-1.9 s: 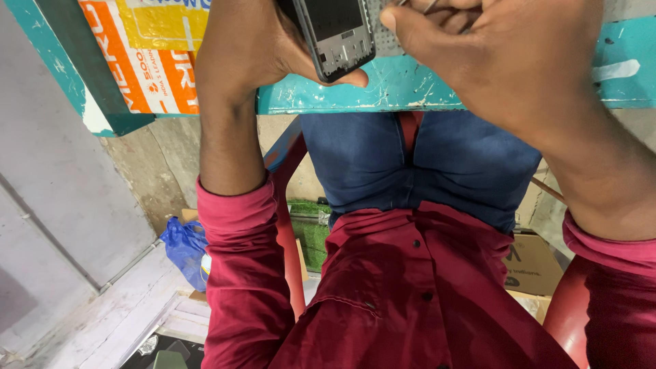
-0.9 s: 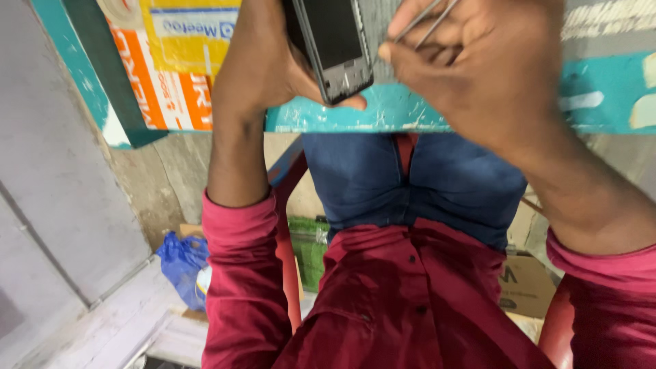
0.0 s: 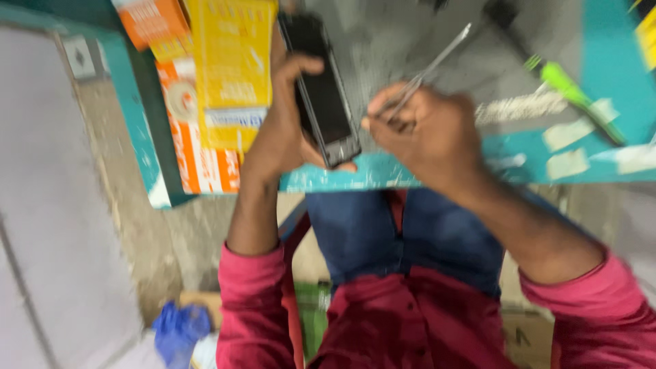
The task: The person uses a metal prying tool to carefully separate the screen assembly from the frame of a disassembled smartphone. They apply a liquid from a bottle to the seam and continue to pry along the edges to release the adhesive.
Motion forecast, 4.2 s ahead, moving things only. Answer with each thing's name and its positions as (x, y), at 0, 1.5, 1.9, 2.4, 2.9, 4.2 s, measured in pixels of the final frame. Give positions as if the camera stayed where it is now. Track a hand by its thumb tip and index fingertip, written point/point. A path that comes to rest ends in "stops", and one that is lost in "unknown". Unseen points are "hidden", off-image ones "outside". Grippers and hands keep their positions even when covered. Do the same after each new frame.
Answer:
disassembled smartphone: (319, 90) (309, 140) (323, 146) (326, 148) (329, 148) (297, 132)
metal tweezers: (422, 76) (361, 83) stops
left hand: (356, 173)/(314, 65) (357, 197)/(291, 140) (360, 204)/(307, 150) (358, 212)/(316, 155) (352, 228)/(324, 147) (350, 215)/(269, 130)
right hand: (367, 124)/(375, 110) (362, 166)/(365, 145) (374, 164)/(377, 155) (376, 167)/(383, 168) (377, 159)/(380, 157) (390, 148)/(390, 143)

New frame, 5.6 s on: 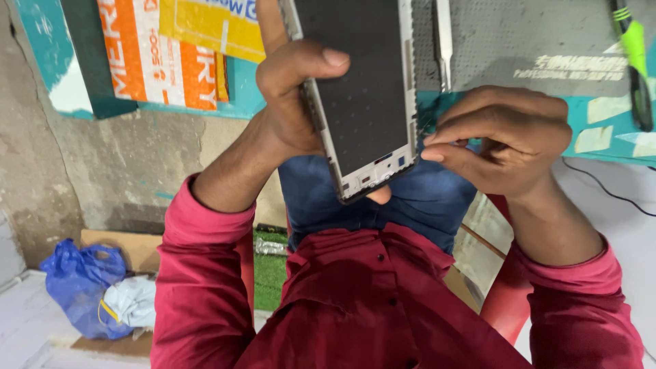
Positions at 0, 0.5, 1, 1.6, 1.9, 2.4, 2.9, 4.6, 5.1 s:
disassembled smartphone: (354, 74) (341, 62) (326, 70) (329, 53) (329, 55) (339, 51) (337, 52) (339, 54) (361, 54)
left hand: (390, 179)/(333, 62) (388, 157)/(308, 16) (387, 198)/(290, 48) (398, 177)/(279, 22) (396, 187)/(284, 26) (379, 173)/(303, 14) (389, 174)/(294, 11) (391, 172)/(302, 16) (403, 175)/(341, 9)
right hand: (424, 137)/(439, 125) outside unknown

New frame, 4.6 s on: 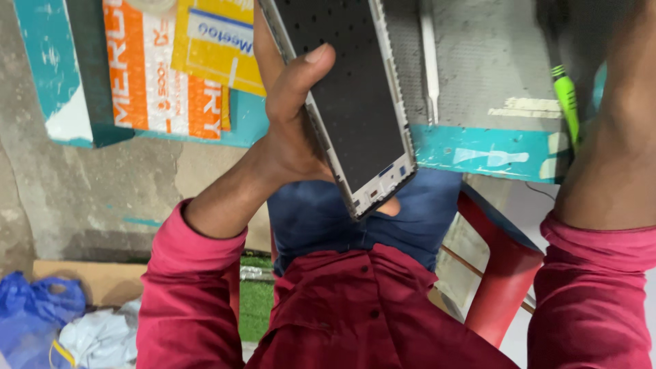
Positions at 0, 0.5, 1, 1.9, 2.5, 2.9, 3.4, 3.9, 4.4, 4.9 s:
disassembled smartphone: (341, 87) (361, 88) (360, 89) (361, 103) (374, 87) (378, 87) (367, 78) (390, 69) (400, 68) (410, 61)
metal tweezers: (429, 53) (429, 53) (429, 53) (429, 53) (429, 53) (429, 53) (429, 53) (429, 53) (505, 60) (509, 67)
green and black toothbrush: (563, 87) (563, 87) (563, 87) (563, 87) (600, 130) (650, 90) outside stops
left hand: (386, 194)/(316, 56) (396, 196)/(349, 51) (398, 195)/(346, 46) (406, 204)/(343, 60) (417, 192)/(360, 44) (414, 196)/(367, 50) (419, 183)/(342, 33) (410, 187)/(381, 18) (406, 183)/(406, 20) (408, 171)/(428, 12)

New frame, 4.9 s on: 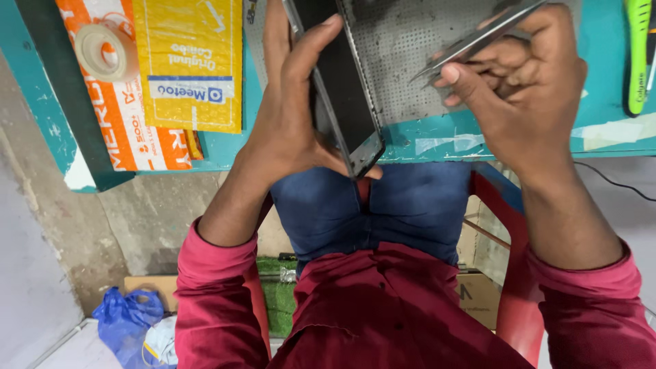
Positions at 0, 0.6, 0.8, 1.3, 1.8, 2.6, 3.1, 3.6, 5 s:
disassembled smartphone: (336, 70) (343, 68) (338, 57) stops
metal tweezers: (480, 39) (472, 80) (442, 92) (472, 137) (492, 112) (473, 151) (465, 150) (468, 139) (458, 113)
left hand: (373, 171)/(327, 25) (374, 151)/(321, 14) (365, 138)/(308, 1) (363, 141)/outside (358, 131)/outside (359, 134)/outside (361, 133)/outside (359, 135)/(303, 2) (361, 133)/(308, 4)
right hand: (454, 63)/(493, 35) (462, 101)/(466, 71) (451, 115)/(454, 94) (479, 170)/(489, 149) (442, 95)/(445, 68) (434, 129)/(431, 106) (428, 130)/(425, 107) (430, 122)/(422, 96) (425, 102)/(414, 81)

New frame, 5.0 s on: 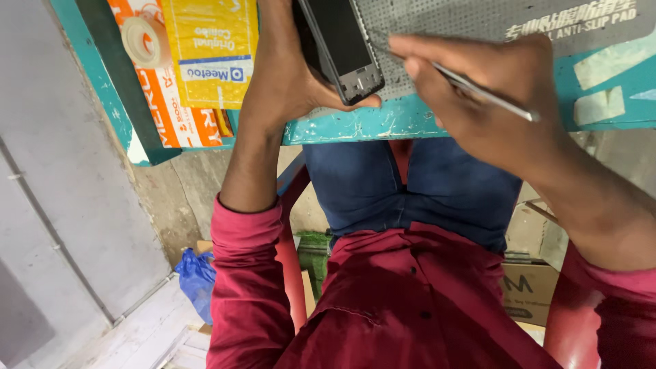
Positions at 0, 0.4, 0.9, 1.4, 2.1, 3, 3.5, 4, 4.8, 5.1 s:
disassembled smartphone: (336, 29) (335, 25) (337, 22) (332, 22) (335, 20) (333, 24) (329, 24) (325, 19) outside outside
metal tweezers: (456, 79) (459, 70) (463, 82) (471, 98) (476, 98) (465, 97) (459, 90) (462, 104) (450, 77) (450, 70)
left hand: (370, 108)/outside (370, 108)/outside (371, 107)/outside (374, 104)/outside (375, 109)/outside (375, 110)/outside (373, 107)/outside (370, 108)/outside (359, 106)/outside (344, 109)/outside
right hand: (412, 69)/(400, 46) (415, 69)/(402, 47) (420, 79)/(407, 53) (420, 78)/(407, 55) (424, 80)/(412, 65) (419, 79)/(404, 58) (411, 74)/(398, 53) (411, 85)/(399, 57) (406, 68)/(388, 40) (398, 67)/(393, 40)

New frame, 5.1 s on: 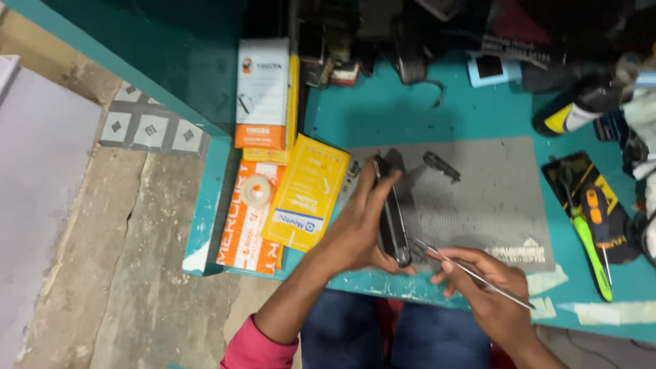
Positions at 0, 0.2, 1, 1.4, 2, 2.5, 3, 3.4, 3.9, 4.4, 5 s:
disassembled smartphone: (392, 210) (389, 210) (380, 225) (383, 229) (391, 227) (394, 220) (389, 220) (387, 224) stops
metal tweezers: (474, 274) (473, 270) (468, 261) (462, 270) (467, 274) (471, 281) (466, 295) stops
left hand: (410, 276)/(397, 169) (407, 276)/(392, 172) (408, 284)/(382, 195) (404, 284)/(387, 198) (403, 290)/(397, 199) (407, 291)/(401, 198) (402, 296)/(396, 189) (401, 299)/(393, 191) (400, 292)/(393, 193) stops
right hand: (446, 263)/(439, 249) (446, 265)/(446, 254) (448, 254)/(444, 243) (439, 261)/(430, 246) (444, 270)/(435, 252) (449, 269)/(444, 260) (437, 284)/(438, 269) (436, 285)/(432, 265) stops

